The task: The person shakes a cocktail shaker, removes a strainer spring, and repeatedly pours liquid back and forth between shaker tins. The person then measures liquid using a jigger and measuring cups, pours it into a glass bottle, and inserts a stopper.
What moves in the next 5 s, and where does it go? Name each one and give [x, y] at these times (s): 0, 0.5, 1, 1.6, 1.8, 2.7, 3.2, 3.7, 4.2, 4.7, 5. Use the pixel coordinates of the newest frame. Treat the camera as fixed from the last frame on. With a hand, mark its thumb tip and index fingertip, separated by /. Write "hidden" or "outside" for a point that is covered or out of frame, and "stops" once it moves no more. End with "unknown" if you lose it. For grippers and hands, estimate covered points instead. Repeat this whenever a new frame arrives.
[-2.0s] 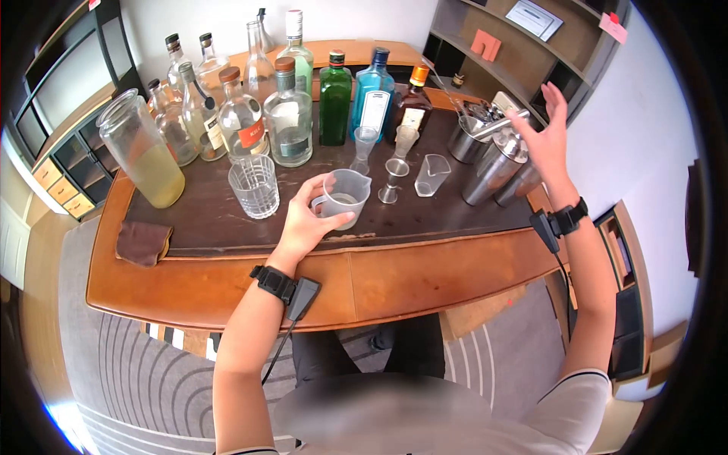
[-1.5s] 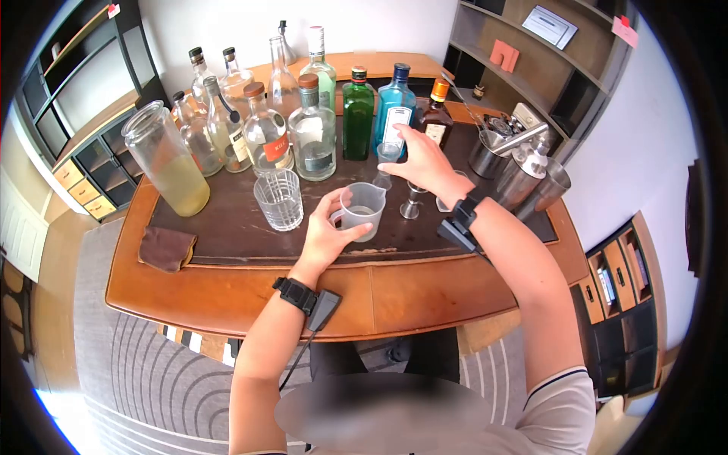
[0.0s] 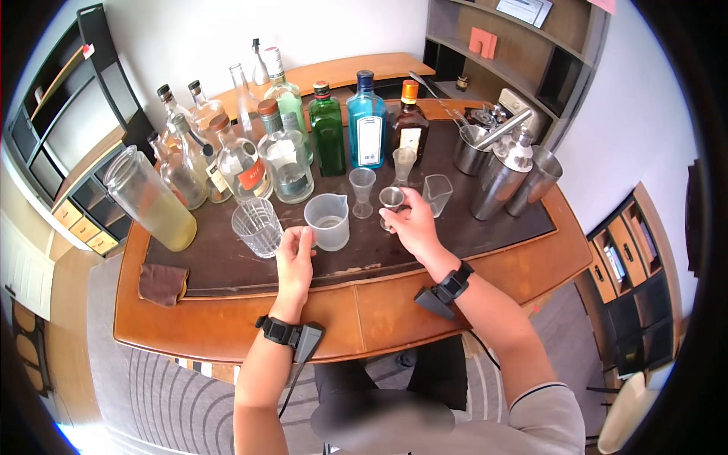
steel double-ended jigger: [390, 208] [384, 218] [371, 235] [365, 243] [363, 245] [362, 246] [362, 247] [363, 247] [368, 241] [381, 230] [381, 228]
left hand: [308, 228]/[312, 233] [297, 227]/[304, 231] [294, 230]/[298, 236] [302, 227]/[298, 225] [304, 228]/[299, 224] [317, 226]/[310, 220] unknown
right hand: [378, 212]/[391, 192] [377, 226]/[379, 202] [368, 249]/[364, 223] [366, 258]/[359, 232] [363, 261]/[357, 234] [362, 259]/[357, 236] [362, 261]/[356, 237] [363, 261]/[357, 237] [366, 255]/[364, 231] [375, 243]/[376, 220] [379, 239]/[378, 216]

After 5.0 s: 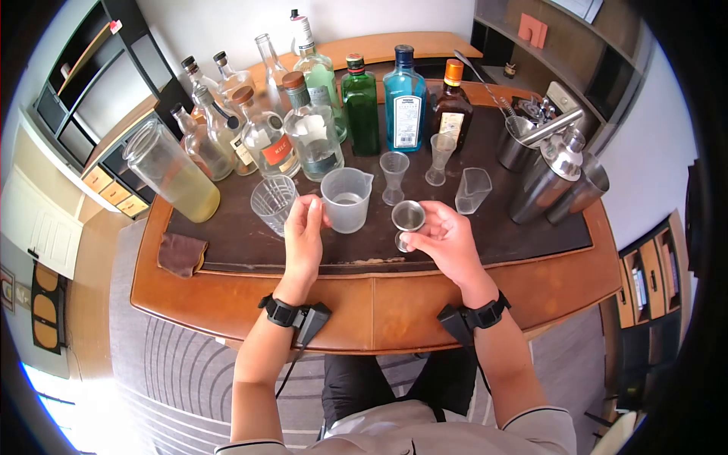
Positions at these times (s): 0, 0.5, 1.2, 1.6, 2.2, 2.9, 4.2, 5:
steel double-ended jigger: [407, 223] [402, 197] [405, 191] [409, 179] [412, 153] [430, 157] [427, 184] [427, 212]
clear plastic double-ended jigger: [439, 159] [439, 159] [439, 159] [439, 159] [439, 159] [439, 159] [442, 152] [439, 183]
right hand: [403, 235]/[407, 208] [396, 198]/[398, 185] [400, 177]/[399, 184] [399, 159]/[400, 172] [406, 135]/[403, 144] [435, 143]/[421, 147] [426, 175]/[425, 175] [428, 208]/[424, 198]

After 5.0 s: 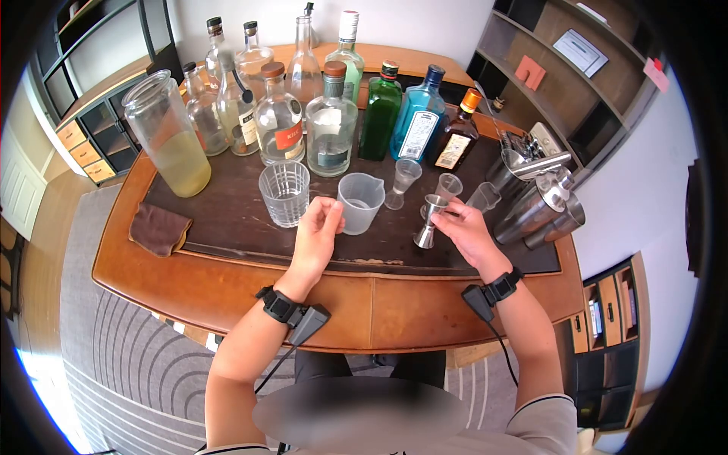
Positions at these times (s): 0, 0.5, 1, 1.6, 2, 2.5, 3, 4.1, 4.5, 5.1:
translucent plastic measuring cup with handle: [359, 202] [360, 203] [378, 210] [384, 216] [393, 220] [402, 222] [405, 221] [376, 210] [362, 211] [361, 212]
steel double-ended jigger: [430, 221] [426, 229] [419, 230] [416, 236] [410, 242] [408, 245] [409, 245] [415, 239] [424, 234] [435, 225]
left hand: [338, 203]/[341, 209] [335, 204]/[340, 209] [343, 202]/[347, 208] [365, 197]/[359, 197] [381, 204]/[374, 197] [395, 212]/[388, 203] [398, 210]/[392, 200] [353, 192]/[349, 193] [330, 194]/[335, 201] [330, 203]/[337, 211]
right hand: [433, 217]/[428, 207] [426, 233]/[428, 213] [416, 240]/[421, 215] [413, 247]/[416, 221] [407, 253]/[409, 228] [406, 255]/[405, 230] [407, 255]/[406, 230] [414, 249]/[413, 222] [422, 243]/[425, 215] [435, 227]/[443, 209]

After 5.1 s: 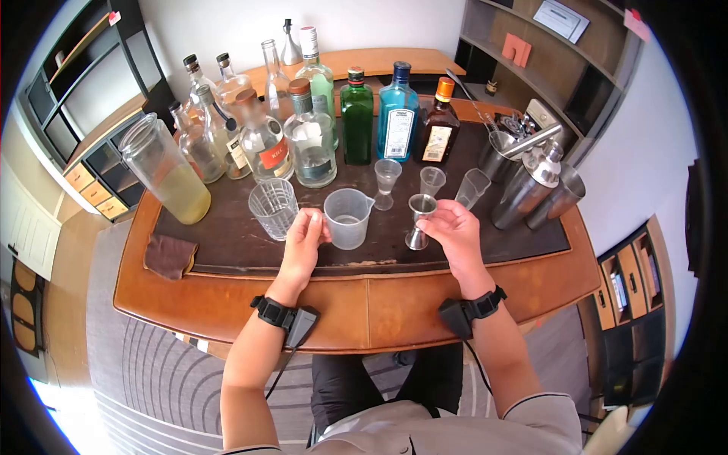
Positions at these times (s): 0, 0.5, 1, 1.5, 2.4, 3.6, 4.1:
steel double-ended jigger: [420, 221] [435, 206] [438, 202] [441, 195] [452, 173] [447, 181] [401, 231]
right hand: [420, 222]/[426, 203] [437, 202]/[447, 198] [443, 188]/[446, 192] [447, 177]/[440, 184] [457, 165]/[448, 159] [453, 166]/[438, 167] [401, 238]/[400, 215]

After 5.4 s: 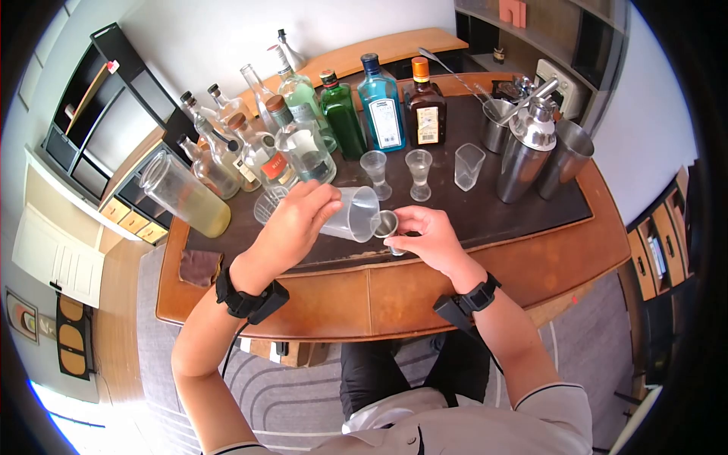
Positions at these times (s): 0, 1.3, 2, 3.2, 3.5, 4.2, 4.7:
steel double-ended jigger: [389, 230] [388, 229] [418, 199] [431, 183] [431, 178] [423, 171] [369, 191]
left hand: [337, 206]/[335, 202] [311, 192]/[317, 200] [312, 212]/[323, 220] stops
right hand: [387, 241]/[385, 217] [388, 238]/[385, 215] [417, 205]/[418, 183] [428, 168]/[425, 169] [426, 158]/[426, 169] [423, 166]/[420, 151] [368, 179]/[369, 173]

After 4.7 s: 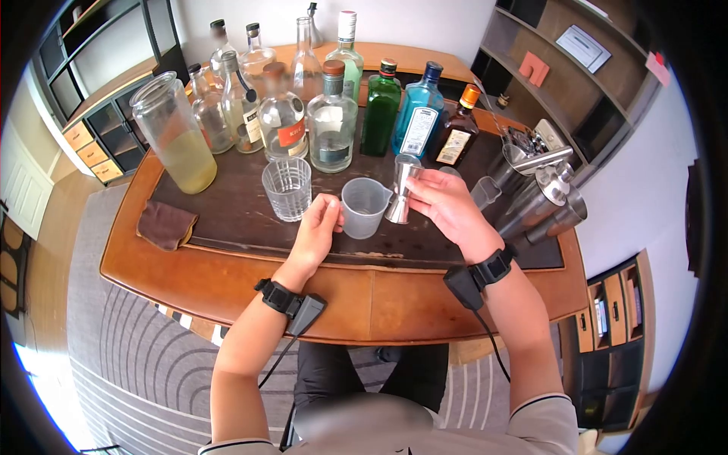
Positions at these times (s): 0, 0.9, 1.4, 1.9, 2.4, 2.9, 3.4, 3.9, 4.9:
translucent plastic measuring cup with handle: [364, 206] [363, 207] [364, 206] [368, 194] [380, 199] [414, 205] [445, 206] [452, 218] [446, 220]
steel double-ended jigger: [403, 192] [410, 172] [412, 165] [415, 223] [397, 232] [403, 234] [409, 233] stops
left hand: [335, 200]/[341, 209] [335, 200]/[342, 210] [336, 201]/[343, 210] [337, 190]/[344, 195] [364, 178]/[360, 179] [406, 197]/[407, 191] [431, 206]/[437, 200] [440, 217]/[446, 210] [442, 217]/[443, 209]
right hand: [409, 180]/[404, 174] [420, 153]/[410, 155] [422, 149]/[410, 150] [414, 230]/[416, 205] [396, 243]/[398, 216] [402, 245]/[403, 219] [410, 245]/[409, 219] stops

